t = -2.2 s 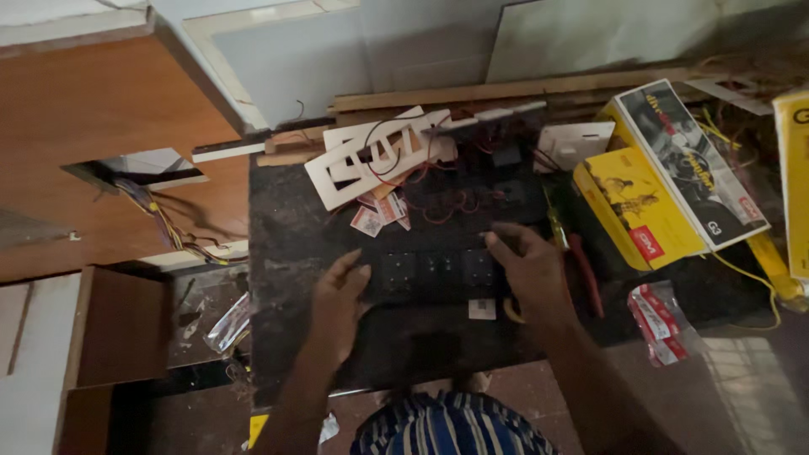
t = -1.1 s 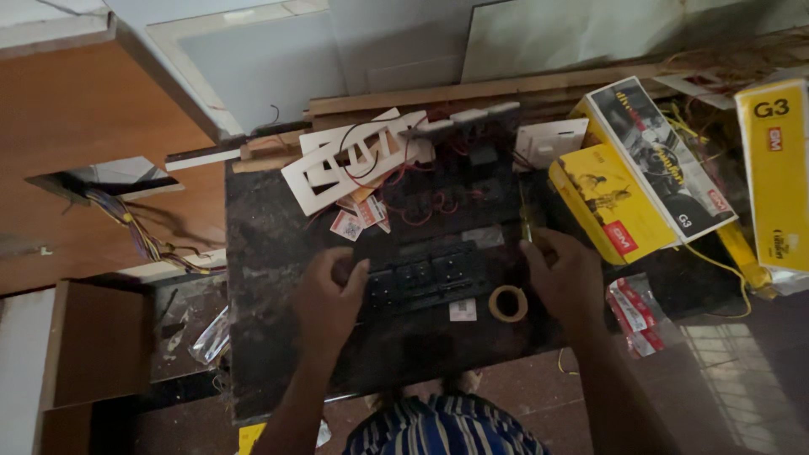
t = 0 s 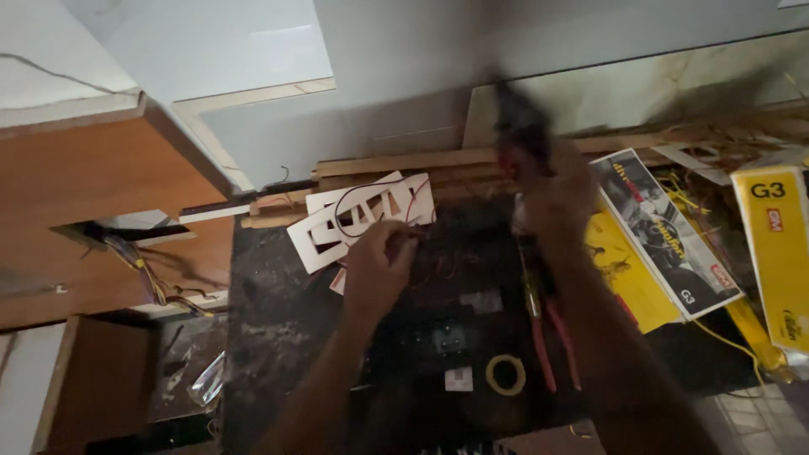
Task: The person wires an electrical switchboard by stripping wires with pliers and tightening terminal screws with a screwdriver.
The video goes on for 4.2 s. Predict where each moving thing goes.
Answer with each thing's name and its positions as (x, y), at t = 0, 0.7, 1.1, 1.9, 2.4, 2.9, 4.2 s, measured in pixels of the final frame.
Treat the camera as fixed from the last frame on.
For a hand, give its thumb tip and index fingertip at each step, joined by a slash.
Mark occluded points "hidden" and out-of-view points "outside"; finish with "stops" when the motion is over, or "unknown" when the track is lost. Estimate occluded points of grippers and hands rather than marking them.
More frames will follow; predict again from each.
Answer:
black switchboard with red wire loops: (521, 126) (390, 118) (367, 129) (414, 194) (396, 205) (415, 206) (415, 206)
long red wire: hidden hidden (572, 85) (414, 147) (262, 226) (257, 285) (269, 309)
left hand: (415, 241)/(407, 228) (415, 183)/(367, 129) (381, 196)/(332, 135) (371, 241)/(358, 228) (305, 279)/(325, 288) (335, 300)/(348, 308) (385, 322)/(387, 302)
right hand: (513, 149)/(529, 141) (460, 190)/(479, 187) (616, 102)/(609, 118) (466, 175)/(455, 165) (350, 244)/(360, 203) (363, 331)/(362, 325) (398, 316)/(393, 309)

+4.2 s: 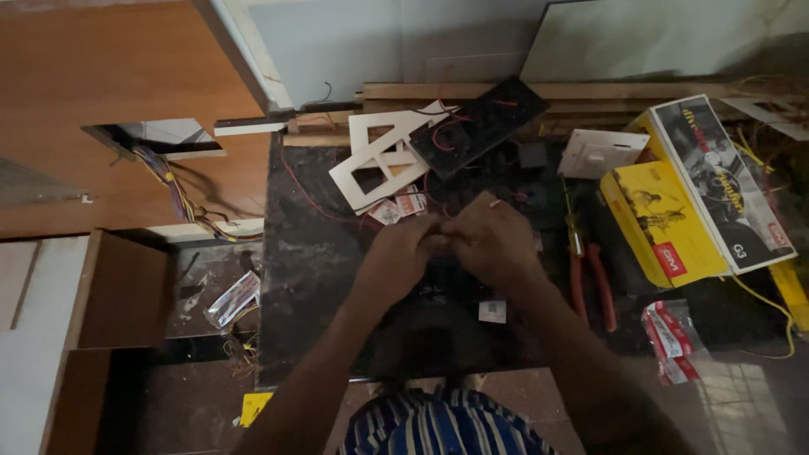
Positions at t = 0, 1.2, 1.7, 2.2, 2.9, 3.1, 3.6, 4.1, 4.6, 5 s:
long red wire: (322, 212) (337, 208) (337, 210) (331, 220) (330, 221) (333, 221) (333, 232) (333, 237) (329, 254) (329, 254)
red-handled pliers: (588, 272) (581, 256) (580, 276) (484, 276) (481, 266) (483, 263) (487, 257) (498, 258) (542, 234) (559, 257)
left hand: (440, 239)/(443, 220) (453, 234)/(455, 229) (455, 237)/(454, 232) (449, 239)/(445, 231) (450, 238)/(445, 237) (464, 256)/(444, 252) (478, 248)/(441, 244) (489, 247)/(449, 244) (459, 219)/(451, 217) (452, 224)/(453, 221)
right hand: (451, 237)/(446, 229) (561, 264)/(587, 244) (591, 263)/(568, 274) (478, 307)/(470, 308) (481, 295)/(501, 279) (488, 293)/(495, 288) (489, 288)/(495, 291) (490, 290)/(489, 296) (525, 256)/(513, 276) (560, 275)/(559, 249)

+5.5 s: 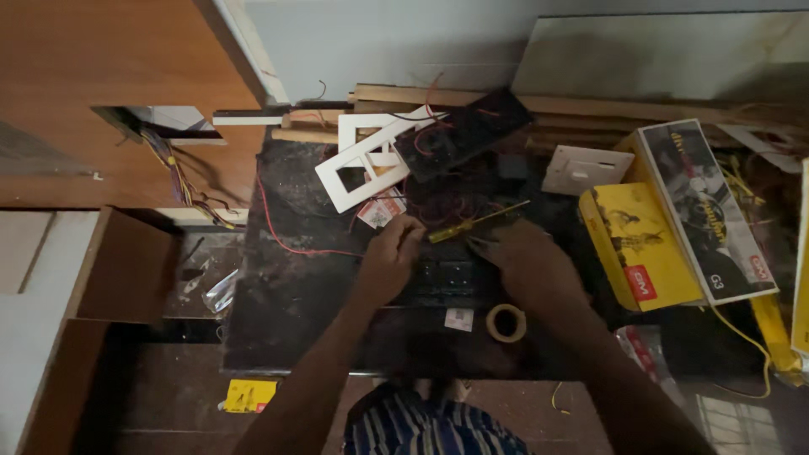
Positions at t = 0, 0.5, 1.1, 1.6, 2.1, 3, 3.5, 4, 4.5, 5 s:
long red wire: (293, 250) (283, 237) (272, 238) (276, 241) (276, 233) (280, 237) (280, 238) (282, 235) (288, 234) (287, 241)
red-handled pliers: (496, 255) (528, 273) stops
yellow screwdriver: (470, 224) (425, 222) (422, 198) (403, 237) (418, 236) (415, 258) (415, 255) (424, 235) (443, 239) (434, 214)
left hand: (419, 230)/(419, 227) (406, 228)/(407, 224) (398, 230)/(401, 230) (407, 238)/(409, 240) (407, 245)/(408, 244) (410, 248)/(409, 247) (410, 247)/(413, 245) (412, 244)/(412, 244) stops
right hand: (496, 259)/(499, 246) (446, 231)/(435, 222) (449, 219)/(450, 203) (422, 245)/(419, 240) (420, 243)/(431, 250) (428, 270)/(430, 263) (435, 267)/(421, 250) (422, 261)/(425, 240) (435, 255)/(433, 248) (427, 237)/(440, 242)

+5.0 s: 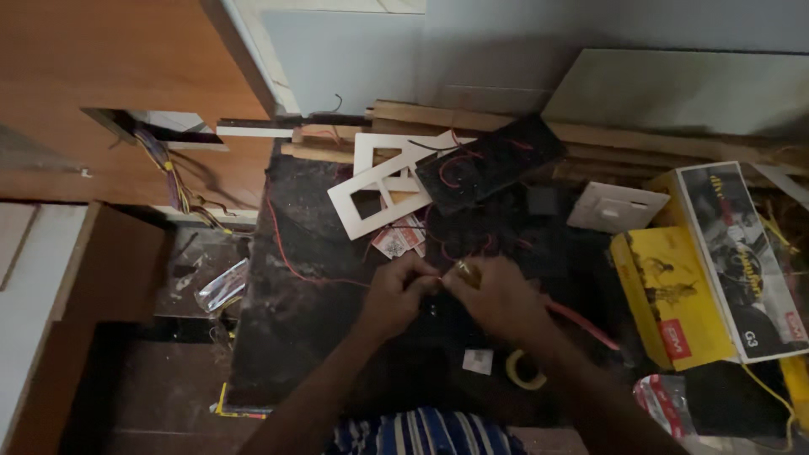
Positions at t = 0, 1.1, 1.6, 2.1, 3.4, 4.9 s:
long red wire: (301, 278) (287, 275) (288, 278) (274, 269) stops
yellow screwdriver: (466, 270) (466, 252) (461, 258) (493, 245) hidden hidden
left hand: (434, 279)/(434, 277) (426, 251)/(424, 249) (422, 268)/(427, 257) (399, 281)/(401, 277) (399, 291)/(401, 285) (407, 293)/(406, 287)
right hand: (449, 278)/(462, 282) (441, 262)/(444, 253) (446, 265)/(455, 259) (473, 259)/(488, 243) (406, 277)/(423, 269) (430, 290)/(429, 279)

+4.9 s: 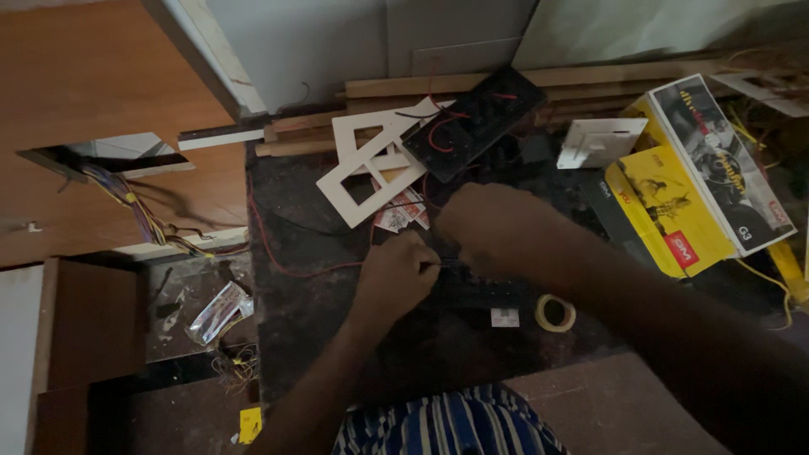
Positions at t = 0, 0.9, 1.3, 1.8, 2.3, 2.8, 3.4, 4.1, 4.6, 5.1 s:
left hand: (437, 267)/(434, 261) (436, 266)/(434, 259) (437, 266)/(434, 259) (434, 267)/(432, 262) (432, 265)/(430, 258) (433, 268)/(430, 262) (434, 268)/(432, 261) (447, 281)/(440, 259) (463, 286)/(437, 262) (461, 285)/(439, 260)
right hand: (471, 254)/(466, 245) (464, 256)/(468, 237) (469, 250)/(465, 237) (468, 253)/(473, 243) (475, 251)/(473, 233) (469, 258)/(469, 244) (467, 259)/(478, 245) (488, 264)/(488, 257) (463, 251)/(463, 243) (479, 264)/(478, 245)

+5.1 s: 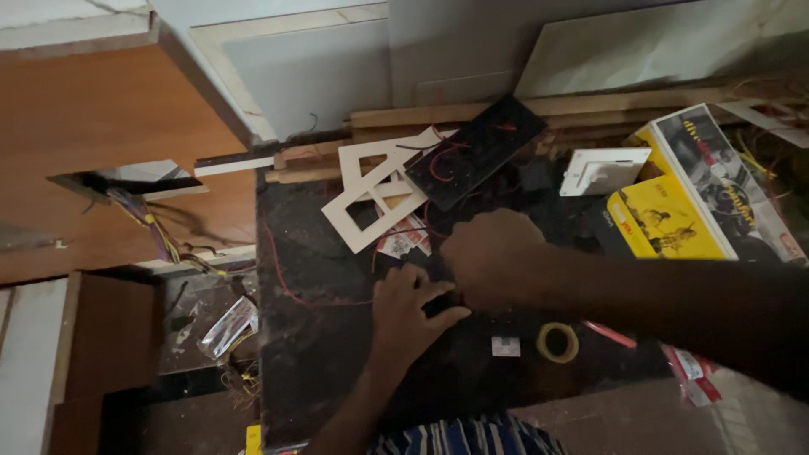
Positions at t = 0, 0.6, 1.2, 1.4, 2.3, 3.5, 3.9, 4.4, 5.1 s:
black switchboard panel with sockets: (473, 312) (468, 305) (471, 308) (471, 311) (476, 306) (447, 334) stops
long red wire: (303, 302) (303, 302) (303, 302) (303, 302) (303, 302) (301, 310) (302, 323) (323, 352) (322, 348)
red-handled pliers: (604, 331) (604, 331) (604, 331) (604, 331) (604, 331) (604, 331) (604, 331) (604, 331) (568, 288)
yellow screwdriver: hidden hidden hidden hidden hidden (467, 354) (478, 378) stops
left hand: (467, 316)/(446, 290) (458, 299)/(437, 281) (457, 293)/(441, 270) (452, 290)/(441, 269) (461, 297)/(441, 272) (408, 298)/(404, 273) (387, 295)/(383, 286) (401, 304)/(401, 292) (406, 302)/(402, 289)
right hand: (483, 299)/(483, 279) (469, 289)/(469, 286) (479, 287)/(484, 282) (466, 283)/(469, 268) (468, 285)/(474, 269) (472, 337)/(469, 320) (446, 304)/(442, 286) (430, 264)/(428, 250) (577, 324)/(596, 290)

